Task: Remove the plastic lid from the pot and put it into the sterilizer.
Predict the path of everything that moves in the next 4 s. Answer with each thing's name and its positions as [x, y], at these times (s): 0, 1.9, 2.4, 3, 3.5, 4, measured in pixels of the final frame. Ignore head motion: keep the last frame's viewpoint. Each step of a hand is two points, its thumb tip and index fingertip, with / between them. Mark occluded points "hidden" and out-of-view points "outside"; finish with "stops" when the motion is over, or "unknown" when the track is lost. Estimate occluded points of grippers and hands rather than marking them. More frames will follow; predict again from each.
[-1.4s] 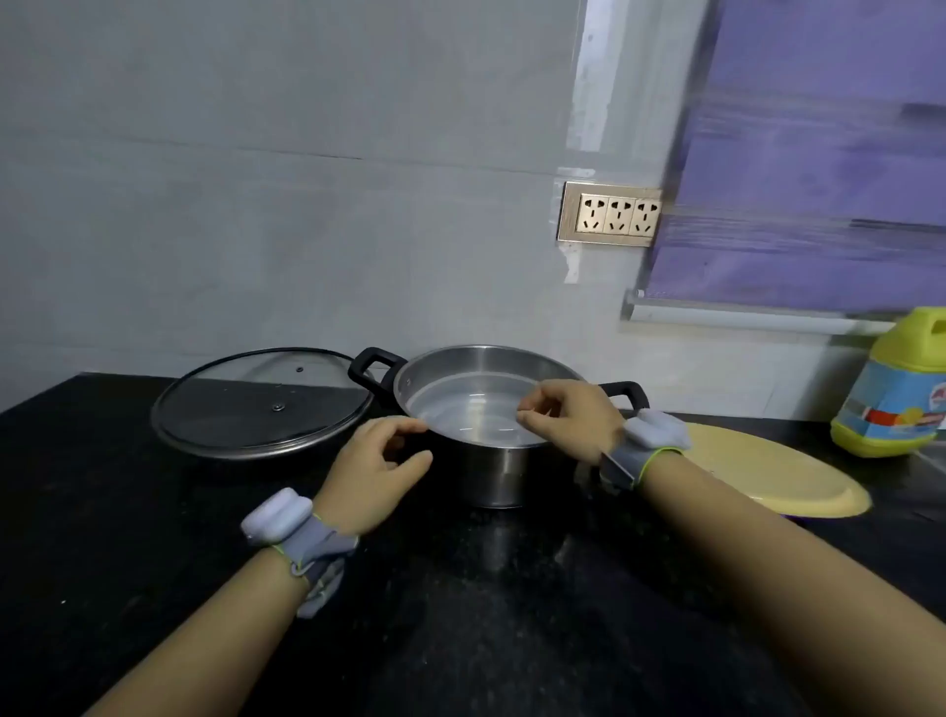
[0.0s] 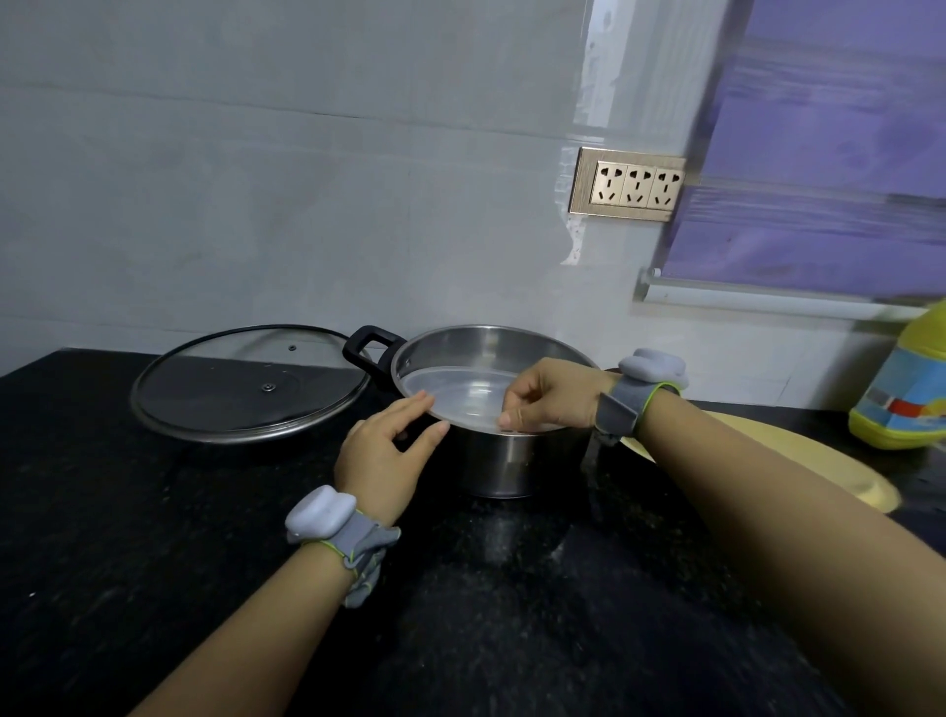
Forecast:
translucent plastic lid: [470, 396] hidden hidden [494, 375] [496, 364] [496, 334]
left hand: [444, 424]/[436, 394] [452, 403]/[448, 381] [456, 402]/[448, 378] [454, 404]/[446, 373] [458, 405]/[445, 379] [442, 368]/[435, 367]

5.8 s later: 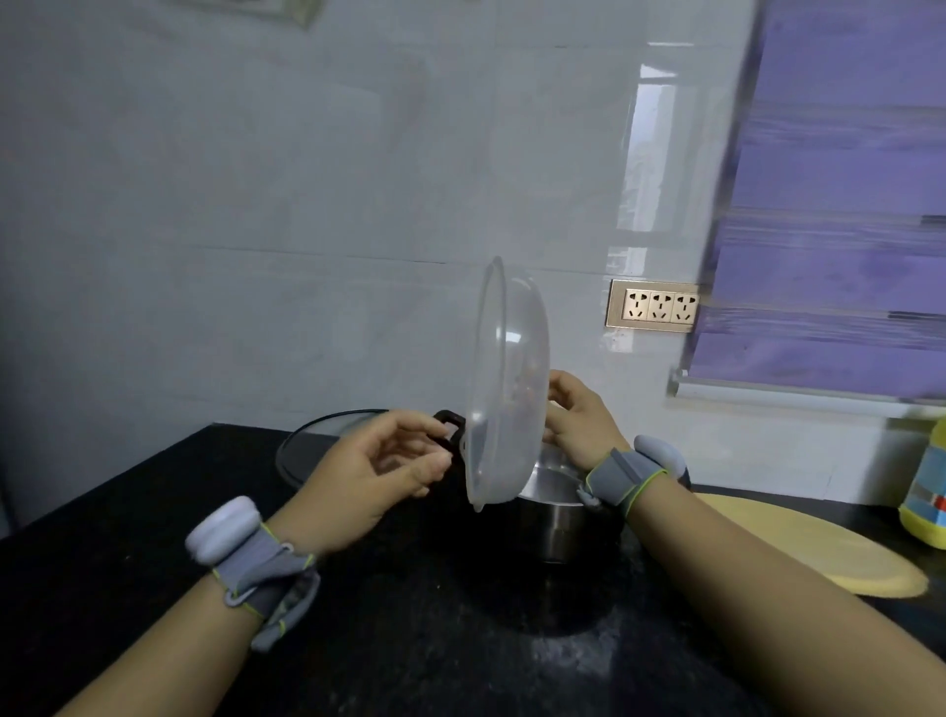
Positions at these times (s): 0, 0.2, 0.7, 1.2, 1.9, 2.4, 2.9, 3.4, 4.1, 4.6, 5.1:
translucent plastic lid: [507, 384] [463, 394] [170, 526] outside outside hidden hidden outside outside outside outside
left hand: [457, 462]/[448, 433] [355, 478]/[367, 467] outside outside unknown
right hand: [523, 397]/[519, 383] [480, 406]/[474, 387] [198, 528]/[194, 497] outside outside outside outside outside outside outside outside

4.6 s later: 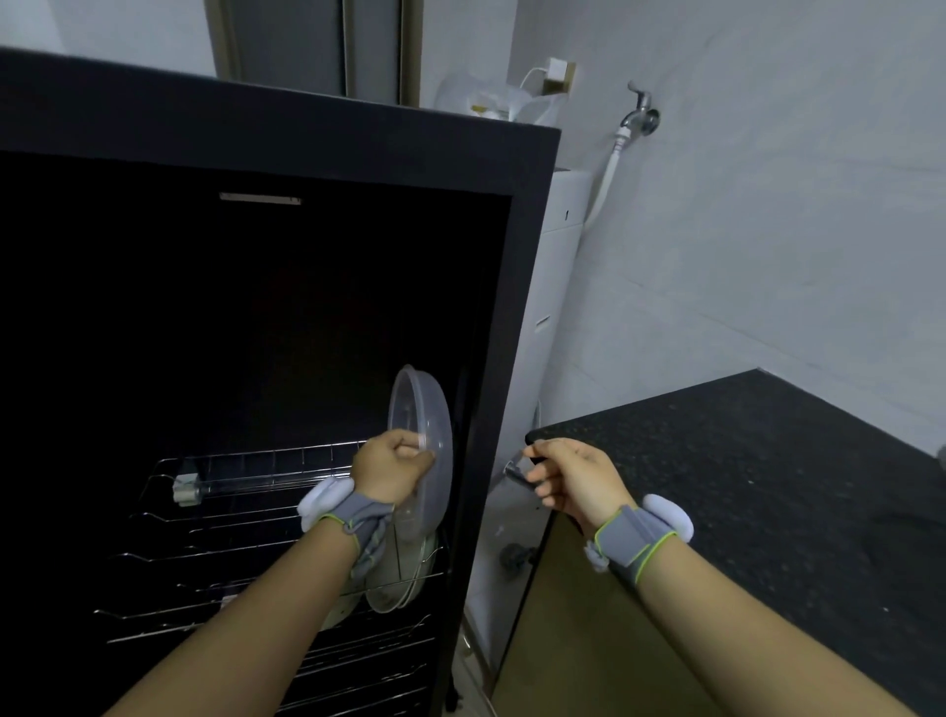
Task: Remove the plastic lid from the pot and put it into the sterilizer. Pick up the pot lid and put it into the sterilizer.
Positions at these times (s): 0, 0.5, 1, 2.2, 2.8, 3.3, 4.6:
glass pot lid with metal rim: outside outside outside outside outside outside [838, 429]
left hand: [432, 454]/[429, 446] [425, 431]/[423, 441] [643, 478]/[643, 495] outside outside outside outside
right hand: [534, 443]/[523, 455] [595, 438]/[583, 453] [794, 495]/[779, 504] outside outside outside outside

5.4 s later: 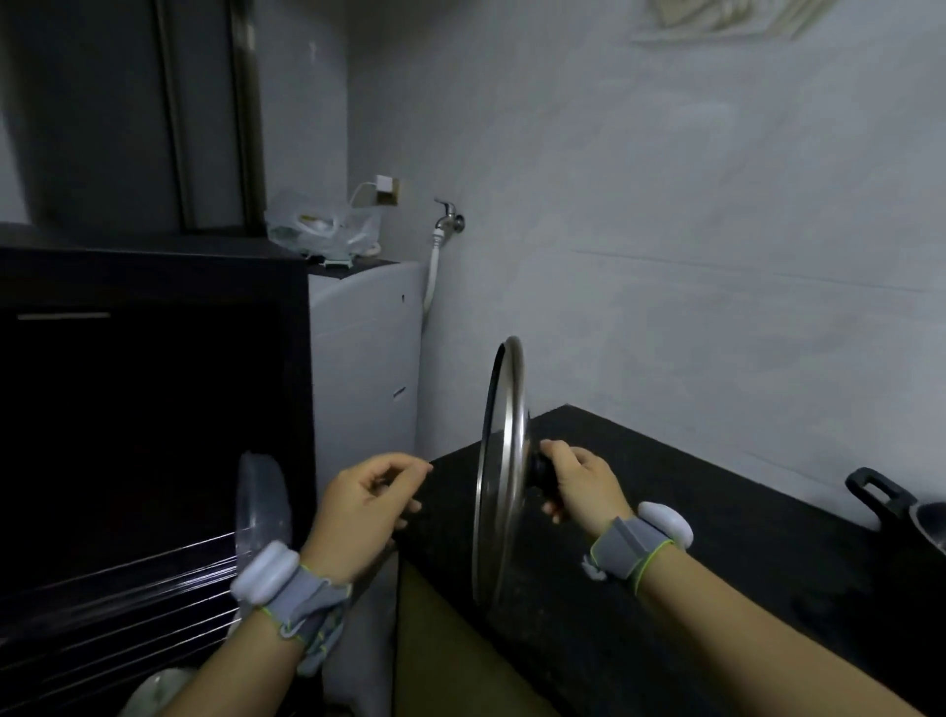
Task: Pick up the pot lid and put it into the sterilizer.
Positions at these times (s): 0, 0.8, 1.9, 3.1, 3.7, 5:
glass pot lid with metal rim: [503, 470] [304, 550] [134, 612] [174, 561] [197, 556] [220, 544]
left hand: [418, 468]/[433, 472] [184, 497]/[205, 508] [65, 521]/[104, 512] [162, 503]/[169, 496] [182, 494]/[185, 491] [216, 488]/[209, 492]
right hand: [541, 439]/[533, 461] [354, 500]/[358, 530] [209, 537]/[233, 562] [219, 506]/[218, 513] [219, 505]/[218, 510] [304, 497]/[294, 510]

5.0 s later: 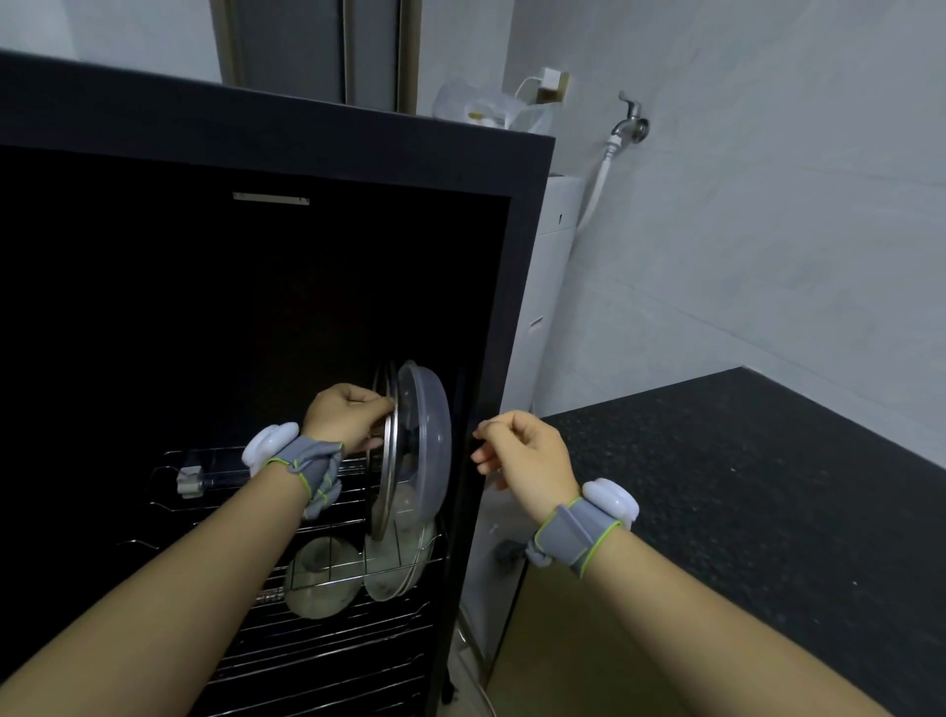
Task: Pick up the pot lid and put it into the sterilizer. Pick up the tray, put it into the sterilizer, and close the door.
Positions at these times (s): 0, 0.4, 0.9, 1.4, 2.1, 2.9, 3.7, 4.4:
glass pot lid with metal rim: [389, 451] [398, 487] stops
left hand: [388, 396]/[383, 399] [451, 364]/[449, 376] [799, 488]/[793, 507] outside outside outside unknown
right hand: [485, 425]/[475, 438] [565, 426]/[558, 439] [923, 521]/[896, 545] outside unknown

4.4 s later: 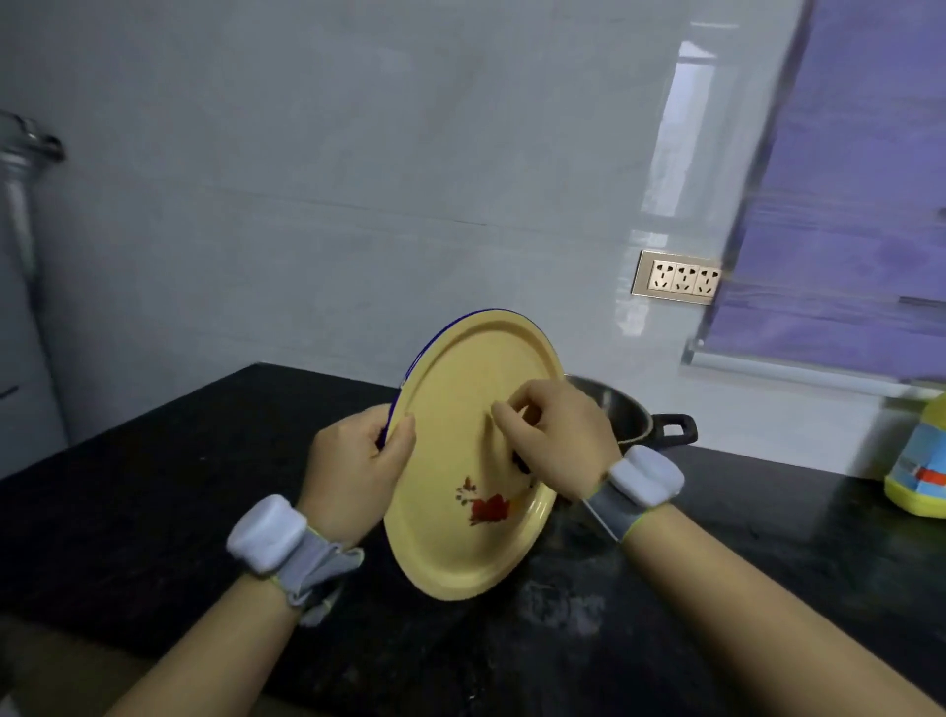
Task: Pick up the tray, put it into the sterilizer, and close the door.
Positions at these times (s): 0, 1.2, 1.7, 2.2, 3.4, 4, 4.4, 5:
yellow tray with blue rim: [473, 454] outside outside outside outside outside outside outside
left hand: [410, 420]/[400, 436] outside unknown
right hand: [494, 401]/[505, 420] outside outside outside outside outside outside outside

